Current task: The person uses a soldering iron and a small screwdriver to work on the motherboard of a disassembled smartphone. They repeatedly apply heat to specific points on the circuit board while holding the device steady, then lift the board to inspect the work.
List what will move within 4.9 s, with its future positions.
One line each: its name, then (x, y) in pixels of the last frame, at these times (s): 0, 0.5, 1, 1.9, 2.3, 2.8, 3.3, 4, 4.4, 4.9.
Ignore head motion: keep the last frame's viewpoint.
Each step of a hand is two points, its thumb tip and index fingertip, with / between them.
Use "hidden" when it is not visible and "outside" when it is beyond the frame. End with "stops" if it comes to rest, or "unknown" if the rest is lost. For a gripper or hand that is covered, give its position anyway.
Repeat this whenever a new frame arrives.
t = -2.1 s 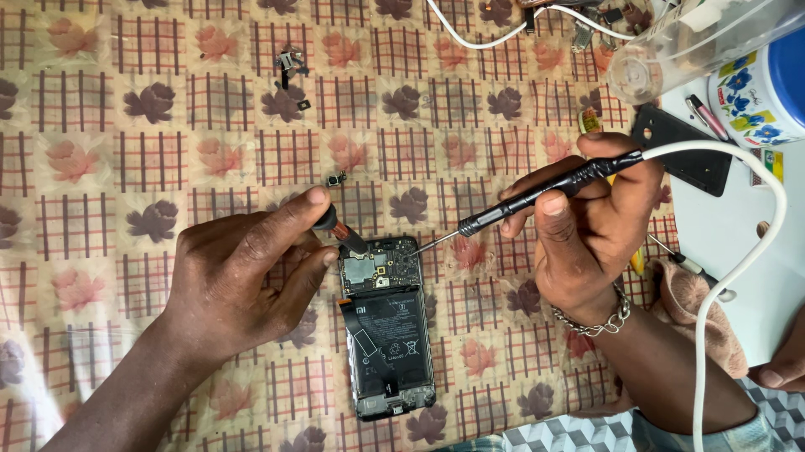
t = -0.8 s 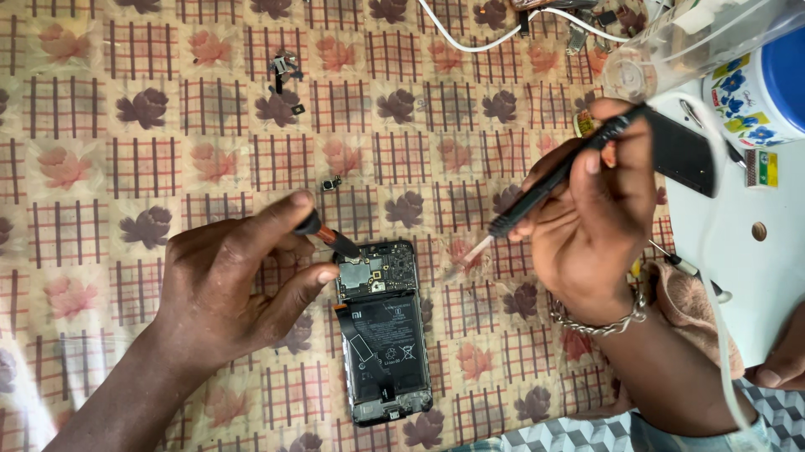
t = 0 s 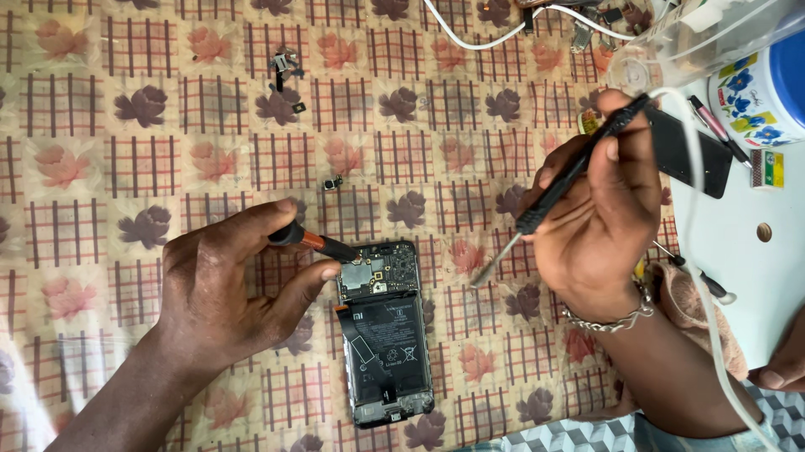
black soldering iron with white cord: (562, 183) (526, 193) (499, 195) (489, 193) (485, 196) (483, 197) (521, 167) (528, 169) (527, 170) (518, 166)
orange and black screwdriver: (317, 242) (311, 239) (290, 240) (315, 246) (317, 247) (317, 247) (187, 234) (104, 211) stops
left hand: (329, 268)/(274, 216) (309, 253)/(272, 210) (287, 240)/(286, 215) (320, 254)/(314, 244) (324, 253)/(315, 244) (323, 252)/(313, 243) (170, 219)/(195, 240) (296, 203)/(289, 209) (328, 203)/(326, 184) (373, 281)/(376, 272)
right hand: (618, 144)/(601, 115) (576, 152)/(567, 120) (539, 160)/(532, 118) (526, 163)/(528, 124) (519, 165)/(524, 126) (513, 168)/(522, 130) (572, 130)/(562, 110) (586, 121)/(578, 102) (578, 124)/(577, 101) (569, 131)/(568, 108)

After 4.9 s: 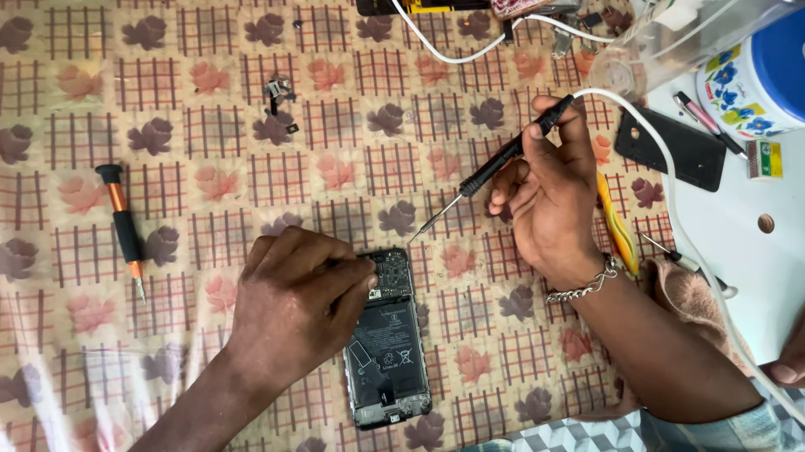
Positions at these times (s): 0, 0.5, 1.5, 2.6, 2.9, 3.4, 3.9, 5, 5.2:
black soldering iron with white cord: (494, 166) (490, 168) (499, 182) (456, 196) (455, 194) (457, 193) (466, 192) (514, 210) (517, 216)
phone motherboard: (385, 275) (385, 275) (378, 272) (375, 276) (375, 275) (370, 271) (319, 251) (288, 242) (272, 251)
left hand: (364, 281)/(365, 272) (360, 269)/(362, 266) (340, 284)/(357, 279) (349, 298)/(357, 266) (350, 301)/(363, 261) (348, 283)/(360, 248) (276, 258)/(295, 219) (238, 247)/(267, 222) (227, 248)/(261, 241)
right hand: (537, 130)/(535, 109) (530, 130)/(530, 105) (524, 139)/(519, 110) (478, 177)/(495, 140) (480, 167)/(489, 138) (495, 164)/(496, 136) (493, 162)/(501, 140) (535, 161)/(528, 165) (538, 166)/(527, 168)

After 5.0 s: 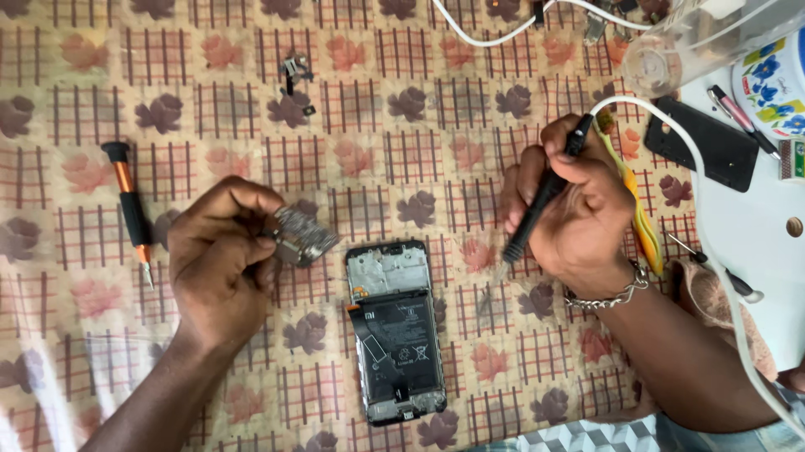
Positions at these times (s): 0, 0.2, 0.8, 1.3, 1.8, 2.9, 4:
black soldering iron with white cord: (540, 207) (543, 213) (549, 220) (512, 283) (516, 282) (509, 304) (502, 287)
phone motherboard: (302, 235) (285, 243) (301, 251) (311, 282) (413, 338) (370, 267) (313, 257)
opened smartphone with battery: (395, 331) (395, 331) (395, 331) (395, 331) (395, 331) (395, 331) (396, 312)
left hand: (252, 240)/(282, 215) (241, 241)/(276, 235) (256, 252)/(289, 244) (307, 237)/(320, 255) (382, 358)/(392, 306) (332, 291)/(343, 256) (334, 244)/(339, 259)
right hand: (566, 156)/(557, 159) (568, 161)/(556, 163) (569, 160)/(557, 173) (432, 273)/(425, 234) (455, 231)/(437, 221) (437, 274)/(431, 255) (432, 284)/(423, 222)

